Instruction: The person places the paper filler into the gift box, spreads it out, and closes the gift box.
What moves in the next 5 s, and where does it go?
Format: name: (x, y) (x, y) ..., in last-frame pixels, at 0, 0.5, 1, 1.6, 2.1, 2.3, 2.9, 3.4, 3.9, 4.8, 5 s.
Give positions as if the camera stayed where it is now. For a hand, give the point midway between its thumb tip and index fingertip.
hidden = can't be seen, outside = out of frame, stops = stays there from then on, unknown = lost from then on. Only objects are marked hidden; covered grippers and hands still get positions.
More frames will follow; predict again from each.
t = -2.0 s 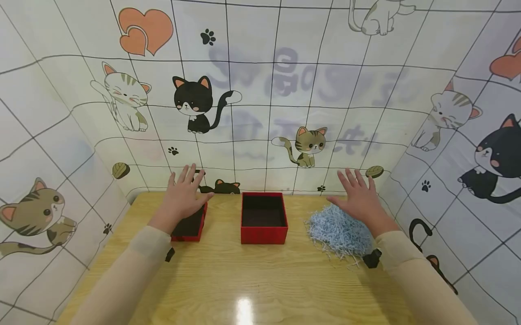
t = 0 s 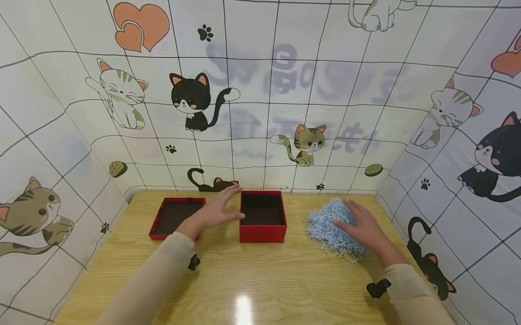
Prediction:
light blue shredded paper filler: (335, 227) (335, 227) (335, 227) (335, 227) (333, 226) (333, 225) (332, 225) (334, 220) (331, 212) (316, 198) (311, 195)
right hand: (343, 211) (340, 217) (337, 220) (339, 222) (339, 222) (339, 222) (342, 220) (346, 212) (342, 204) (329, 189) (323, 187)

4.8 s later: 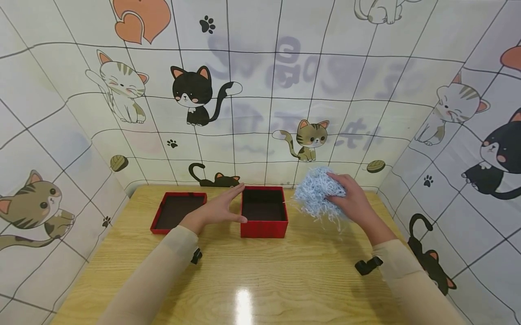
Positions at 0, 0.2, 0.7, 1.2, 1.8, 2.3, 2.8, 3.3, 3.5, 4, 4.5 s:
light blue shredded paper filler: (318, 194) (313, 191) (296, 187) (281, 188) (267, 192) (261, 199) (259, 204) (257, 207) (256, 208) (258, 208) (266, 205)
right hand: (331, 186) (326, 183) (307, 179) (290, 179) (274, 183) (267, 193) (264, 200) (261, 209) (259, 210) (257, 207) (264, 199)

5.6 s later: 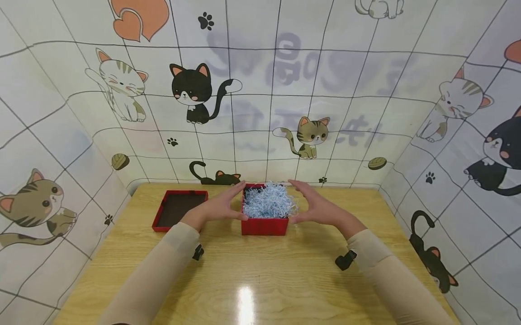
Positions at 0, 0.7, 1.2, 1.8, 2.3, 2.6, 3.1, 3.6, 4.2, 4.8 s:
light blue shredded paper filler: (268, 202) (268, 202) (267, 202) (265, 203) (260, 205) (256, 206) (258, 205) (262, 204) (257, 205) (255, 207)
right hand: (293, 199) (288, 198) (284, 199) (278, 197) (260, 202) (258, 206) (262, 205) (268, 196) (258, 201) (257, 206)

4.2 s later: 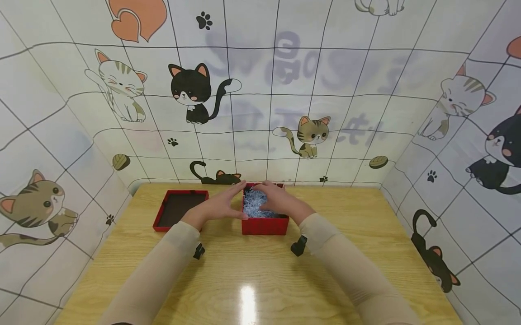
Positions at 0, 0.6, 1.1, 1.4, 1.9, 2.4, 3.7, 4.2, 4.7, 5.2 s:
right hand: (259, 201) (257, 205) (257, 205) (259, 198) (249, 201) (250, 204) (250, 205) (250, 207) (264, 202) (257, 206)

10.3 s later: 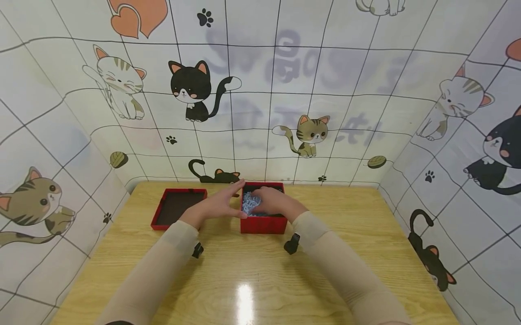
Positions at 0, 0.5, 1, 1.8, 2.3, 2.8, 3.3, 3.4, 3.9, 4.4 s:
light blue shredded paper filler: (253, 204) (263, 202) stops
right hand: (253, 204) (265, 194) (271, 193) (242, 197) (214, 209) (200, 215) stops

